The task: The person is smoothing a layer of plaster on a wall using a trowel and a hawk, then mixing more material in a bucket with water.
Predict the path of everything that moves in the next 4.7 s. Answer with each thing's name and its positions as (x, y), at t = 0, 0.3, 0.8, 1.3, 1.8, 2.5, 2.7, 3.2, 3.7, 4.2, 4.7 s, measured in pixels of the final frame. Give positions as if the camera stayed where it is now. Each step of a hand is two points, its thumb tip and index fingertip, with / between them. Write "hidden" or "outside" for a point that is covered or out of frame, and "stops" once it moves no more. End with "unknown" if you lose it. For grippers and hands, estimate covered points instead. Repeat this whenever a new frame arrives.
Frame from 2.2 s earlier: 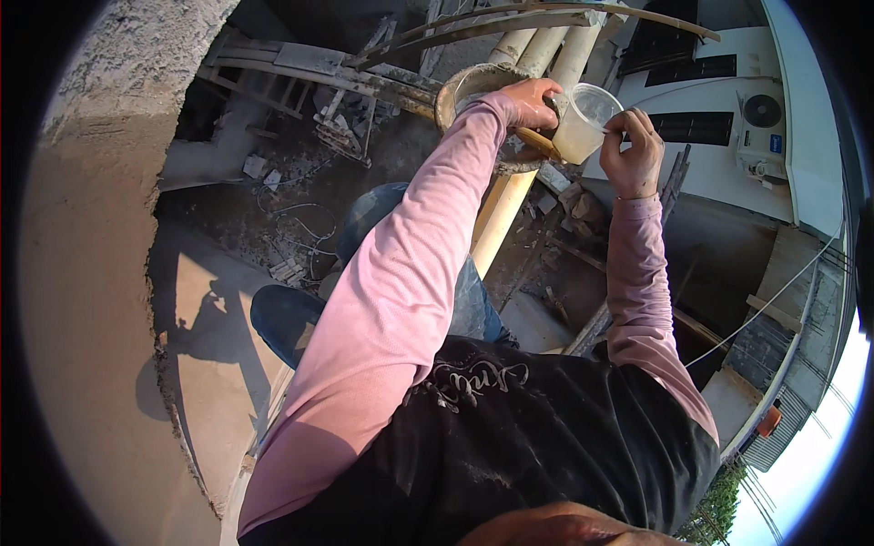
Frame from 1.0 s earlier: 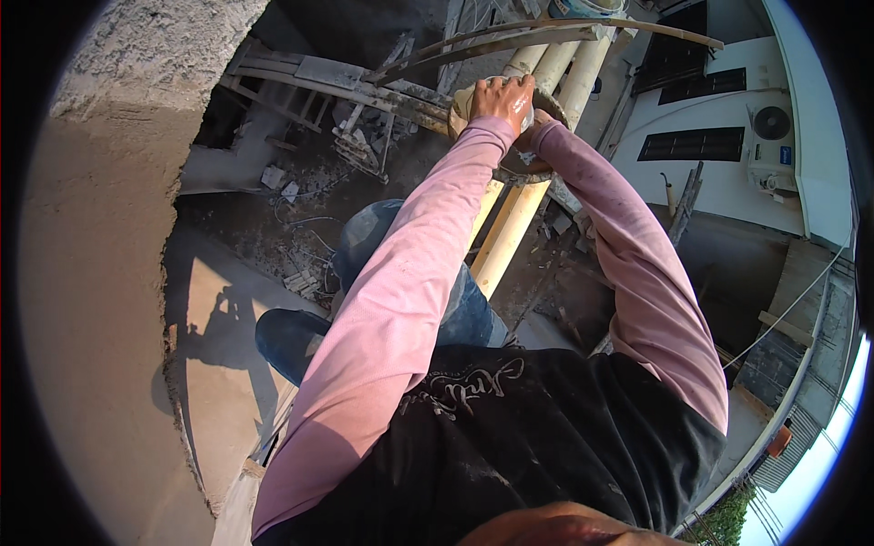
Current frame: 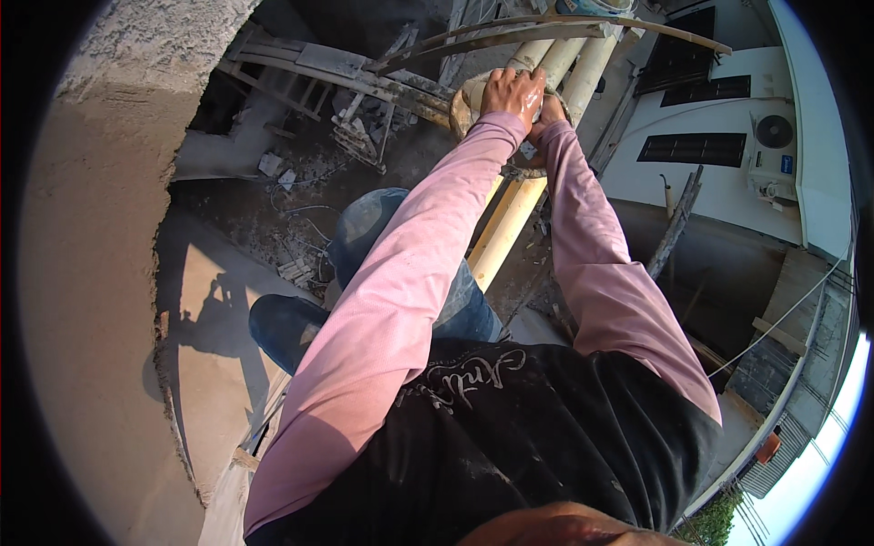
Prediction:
clear plastic cup: (533, 102) (514, 108) (497, 39) (523, 51) outside outside stops
pointed trowel with wooden handle: (533, 144) (533, 144) (533, 144) (533, 144) (533, 144) (524, 132) (522, 148) (537, 155) (522, 179) (519, 150) (527, 146)
round mortar bucket: (509, 126) (509, 126) (509, 126) (509, 126) (509, 126) (505, 121) (511, 127) (522, 141) (523, 145) (514, 140) (514, 135)
left hand: (523, 96)/(536, 74) (507, 99)/(518, 82) (525, 41)/(518, 36) (515, 67)/(506, 32) (469, 90)/(449, 65) (472, 91)/(463, 109) (468, 104)/(465, 107) (485, 121)/(482, 116) (484, 127)/(484, 121) (471, 118)/(471, 113) (472, 117)/(472, 112)
right hand: (528, 85)/(515, 77) (500, 101)/(488, 97) (551, 53)/(539, 61) (542, 58)/(526, 65) outside (533, 141)/(544, 131) (532, 145)/(543, 135) (562, 150)/(566, 145) (527, 172)/(533, 181) (553, 159)/(544, 173) (540, 146)/(545, 147)

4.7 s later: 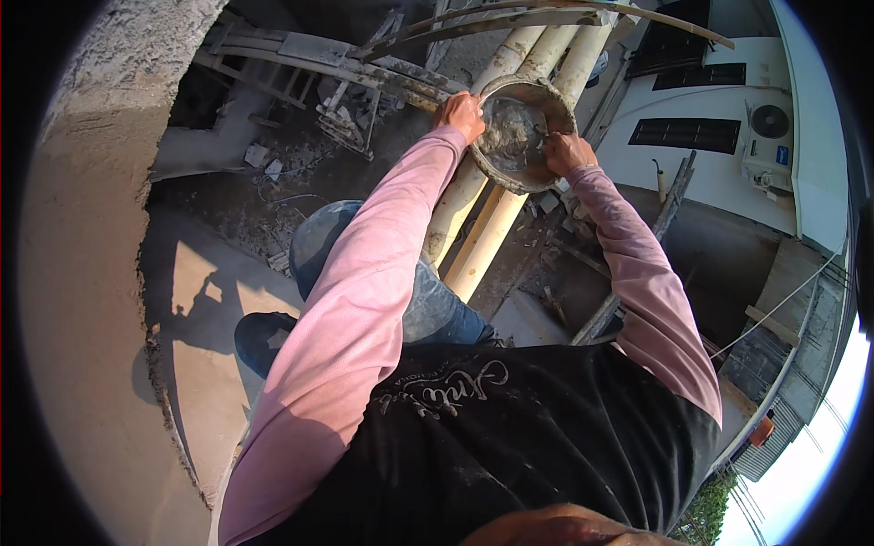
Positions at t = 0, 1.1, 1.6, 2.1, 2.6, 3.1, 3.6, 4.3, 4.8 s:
pointed trowel with wooden handle: (535, 145) (532, 153) (538, 137) (518, 158) (547, 145) (550, 147) (542, 133) (529, 153) (528, 145)
right hand: (549, 143)/(553, 143) (544, 168)/(548, 157) (564, 162)/(561, 149) (521, 152)/(523, 167) (556, 154)/(565, 146) (564, 146)/(572, 138) (563, 131)/(563, 128) (536, 140)/(534, 156) (549, 162)/(554, 157)

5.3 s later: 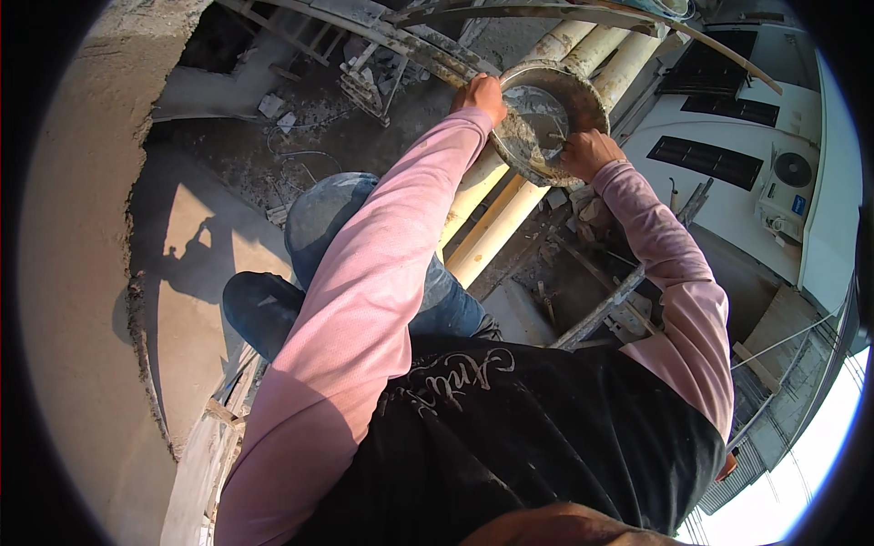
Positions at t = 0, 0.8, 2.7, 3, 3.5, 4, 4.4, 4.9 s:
pointed trowel with wooden handle: (554, 139) (571, 118) (570, 122) (546, 156) (586, 132) (533, 70) (345, 41) (279, 124)
left hand: (496, 95)/(495, 91) (504, 100)/(502, 91) (496, 92)/(494, 86) (500, 95)/(501, 91) (489, 86)/(463, 44) (379, 45)/(360, 15) (241, 237)/(223, 223) (210, 235)/(192, 216)
right hand: (570, 150)/(574, 150) (590, 115)/(586, 113) (581, 130)/(584, 124) (552, 145)/(555, 159) (604, 170)/(601, 163) (550, 104)/(529, 104) (318, 36)/(304, 50) (277, 97)/(269, 103)

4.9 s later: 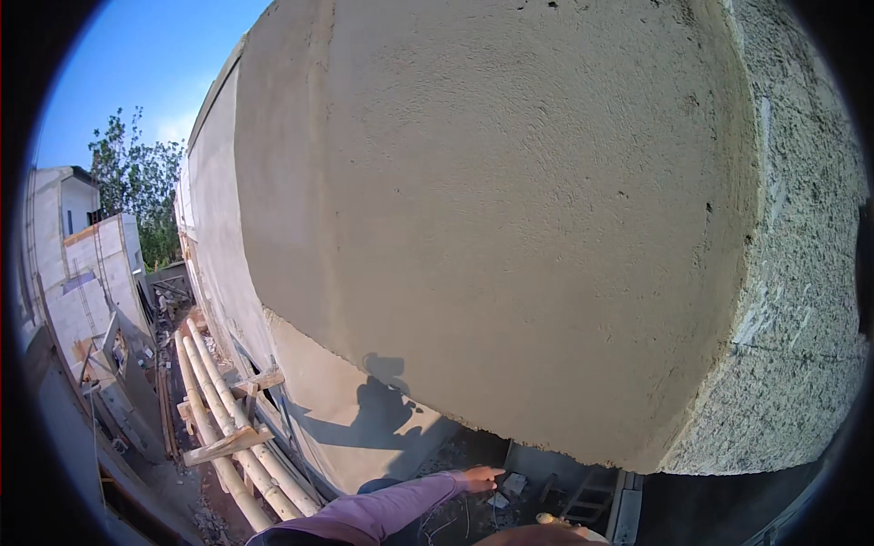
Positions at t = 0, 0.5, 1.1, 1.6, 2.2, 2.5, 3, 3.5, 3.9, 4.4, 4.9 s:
pointed trowel with wooden handle: (563, 524) (594, 523) (619, 533) (620, 535) (622, 534) (639, 524) (701, 524) hidden hidden hidden hidden
left hand: (492, 486)/(504, 470) (479, 501)/(487, 492) (494, 505)/(508, 493) (497, 510)/(513, 497) (498, 519)/(508, 509) (513, 515)/(530, 506) (631, 65)/(629, 26) (645, 5)/outside (609, 20)/(604, 15) outside (592, 67)/(574, 31)
right hand: (584, 518)/(578, 513) (597, 506)/(590, 503) (620, 510)/(615, 507) (620, 514)/(616, 512) (629, 522)/(614, 516) (638, 514)/(630, 510) (676, 521)/(666, 526) unknown

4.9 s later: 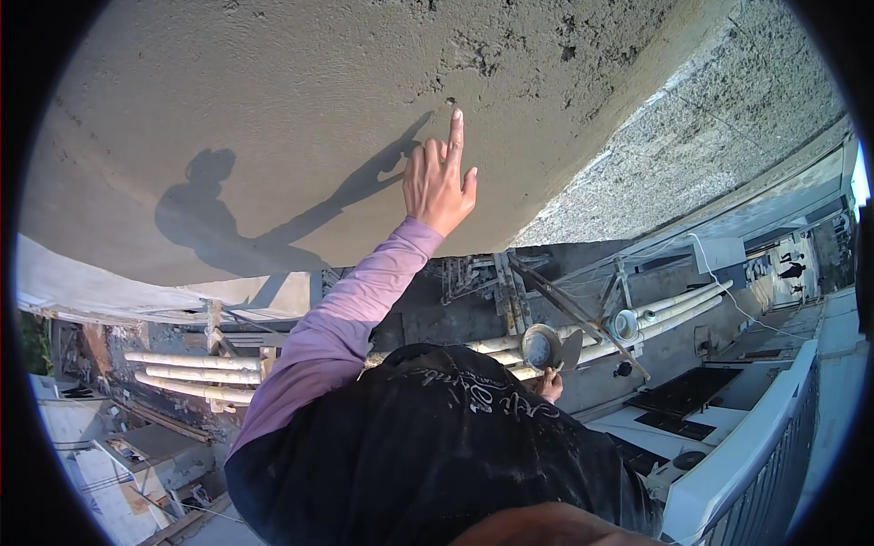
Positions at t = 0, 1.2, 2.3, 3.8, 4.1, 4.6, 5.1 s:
pointed trowel with wooden handle: (567, 355) (546, 343) (504, 208) (596, 63) (603, 56) (661, 44) (660, 53)
left hand: (466, 165)/(455, 113) (437, 113)/(437, 103) (413, 121)/(407, 109) (347, 328)/(344, 322) (355, 360)/(353, 352) (348, 346)/(346, 340) (359, 352)/(354, 345)
right hand: (548, 364)/(548, 369) (530, 355)/(539, 358) (501, 262)/(515, 243) (592, 135)/(616, 118) (604, 130)/(628, 113) (652, 109)/(672, 98) (648, 119)/(674, 109)

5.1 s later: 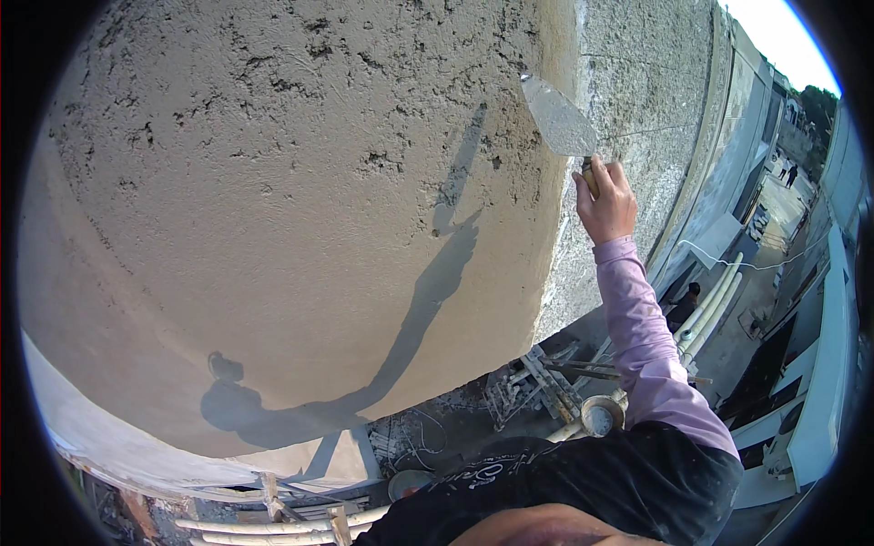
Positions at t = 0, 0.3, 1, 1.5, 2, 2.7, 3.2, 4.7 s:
pointed trowel with wooden handle: (563, 123) (533, 243) (516, 378) (318, 173) (191, 119) (411, 334) hidden (619, 470)
left hand: (430, 480)/(424, 477) (431, 476)/(424, 473) (433, 472)/(425, 470) (436, 480)/(428, 478) (446, 500)/(440, 501) (457, 494)/(448, 493) (432, 514)/(427, 512) (576, 405)/(579, 400)
right hand: (580, 176)/(591, 156) (552, 293)/(558, 282) (530, 402)/(540, 399) (399, 190)/(377, 158) (271, 80)/(243, 66) (470, 341)/(471, 330) (594, 434)/(601, 430) (618, 479)/(620, 486)

